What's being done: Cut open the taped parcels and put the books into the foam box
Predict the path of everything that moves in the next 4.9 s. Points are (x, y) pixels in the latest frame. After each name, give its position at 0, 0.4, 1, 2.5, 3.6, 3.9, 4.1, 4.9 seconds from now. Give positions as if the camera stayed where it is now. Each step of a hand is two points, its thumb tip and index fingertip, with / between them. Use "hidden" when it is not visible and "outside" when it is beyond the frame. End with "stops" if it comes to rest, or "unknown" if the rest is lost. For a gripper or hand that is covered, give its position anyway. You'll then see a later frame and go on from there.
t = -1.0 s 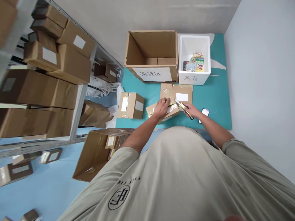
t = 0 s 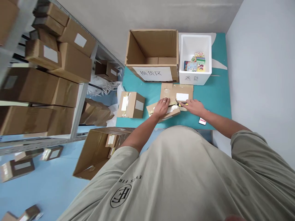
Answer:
small taped cardboard box: (165, 111) (165, 111) (165, 111) (165, 111) (171, 105) (172, 107) (173, 109) (170, 112)
yellow and black utility knife: (184, 104) (184, 98) (188, 104) (194, 108) (194, 114) (195, 114) (194, 114) (183, 102)
left hand: (166, 105)/(169, 99) (166, 106)/(169, 100) (170, 109)/(172, 106) (173, 114)/(173, 105) (173, 114)/(173, 114) (173, 113)/(161, 105) (172, 116)/(161, 107) (161, 108)/(162, 100)
right hand: (187, 108)/(179, 103) (189, 101)/(181, 97) (189, 108)/(186, 103) (190, 109)/(189, 106) (191, 112)/(193, 112) (192, 112)/(193, 111) (191, 112)/(193, 112) (187, 105)/(182, 100)

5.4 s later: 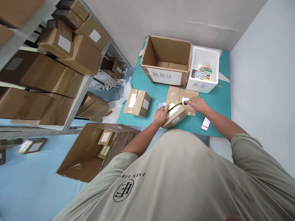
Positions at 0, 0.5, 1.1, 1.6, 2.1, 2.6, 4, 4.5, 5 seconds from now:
small taped cardboard box: (174, 115) (174, 115) (172, 117) (170, 116) (169, 117) (168, 117) (163, 112) stops
yellow and black utility knife: (186, 103) (186, 102) (184, 106) (188, 105) (186, 107) (185, 107) (186, 110) (187, 112) (187, 113)
left hand: (165, 112)/(168, 106) (164, 113)/(168, 107) (162, 117)/(167, 109) (160, 111)/(163, 107) (172, 117)/(167, 114) (174, 120)/(168, 116) (168, 120)/(169, 115) stops
right hand: (190, 105)/(185, 102) (190, 106)/(184, 102) (188, 107)/(183, 106) (192, 106)/(187, 103) (189, 111)/(185, 107) (187, 109)/(183, 106) (186, 113)/(182, 111) (188, 114)/(184, 112) (190, 116)/(186, 114)

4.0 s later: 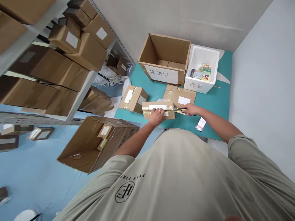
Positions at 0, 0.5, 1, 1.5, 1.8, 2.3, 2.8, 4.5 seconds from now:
small taped cardboard box: (159, 110) (160, 109) (160, 109) (161, 109) (160, 109) (161, 109) (160, 108) (163, 106)
yellow and black utility knife: (182, 109) (182, 111) (181, 113) (182, 114) (182, 114) (182, 115) (180, 114) (180, 115)
right hand: (181, 112)/(178, 110) (183, 114)/(179, 112) (184, 116)/(181, 114) (183, 116)/(181, 114) (183, 117)/(182, 115) (182, 117)/(182, 116) (181, 117)/(180, 116) (181, 117)/(179, 116)

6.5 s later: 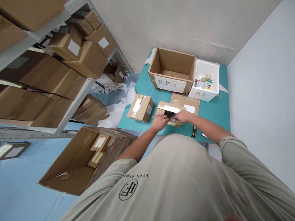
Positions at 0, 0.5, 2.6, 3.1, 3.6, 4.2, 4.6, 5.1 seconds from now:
small taped cardboard box: (170, 114) (174, 116) (177, 110) (177, 109) (177, 107) (175, 108) (173, 113) (173, 113)
blue, white and yellow book: hidden hidden (168, 122) (168, 122) (168, 122) (155, 97) (172, 101) (185, 106)
white foam wrapping sleeve: hidden hidden (169, 123) (169, 123) (169, 123) (155, 97) (171, 100) (180, 104)
left hand: (167, 120)/(168, 122) (176, 127)/(172, 121) (168, 106)/(164, 105) unknown
right hand: (178, 121)/(174, 121) (184, 121)/(183, 122) (180, 130)/(183, 121) (180, 135)/(181, 129) (180, 130)/(181, 124) (174, 120)/(174, 119) (184, 108)/(183, 107) (194, 109)/(194, 107)

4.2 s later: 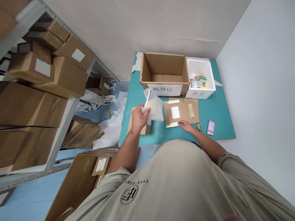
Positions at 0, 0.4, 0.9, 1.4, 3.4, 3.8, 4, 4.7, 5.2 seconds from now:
small taped cardboard box: (177, 112) (178, 119) stops
blue, white and yellow book: (153, 106) (173, 107) (187, 110) (194, 107) (189, 100) (186, 101) (183, 102) (197, 100) (202, 99)
white foam wrapping sleeve: (154, 106) (173, 107) (182, 109) (180, 106) hidden (113, 106) (113, 106) hidden hidden
left hand: (150, 108)/(146, 109) (161, 103)/(159, 105) (167, 104)/(163, 113) (165, 105)/(164, 112) unknown
right hand: (177, 123)/(177, 123) (187, 111)/(184, 110) (197, 110)/(196, 108) (203, 106)/(203, 105) (195, 108)/(193, 105) (192, 108)/(191, 105) (189, 109)/(189, 105) (209, 98)/(191, 100) (217, 98)/(196, 101)

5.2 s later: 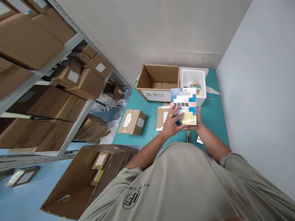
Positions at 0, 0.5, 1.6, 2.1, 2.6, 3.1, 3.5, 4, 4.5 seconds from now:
blue, white and yellow book: (183, 106) (185, 107) (181, 109) (182, 108) (175, 103) (173, 105) (172, 106) (173, 105) (177, 101)
left hand: (188, 126)/(184, 114) (171, 113)/(153, 105) (185, 125)/(184, 119) (163, 114)/(161, 119) (152, 113)/(151, 119) (172, 120)/(166, 115) (188, 127)/(185, 123) (178, 116)/(179, 119) (154, 108)/(152, 115)
right hand: (198, 105)/(179, 107) (196, 109)/(181, 107) (192, 110)/(180, 110) (197, 109)/(180, 104) (197, 108)/(182, 103) (193, 109)/(180, 104) (191, 109)/(179, 109) (192, 108)/(179, 107) (194, 112)/(183, 103)

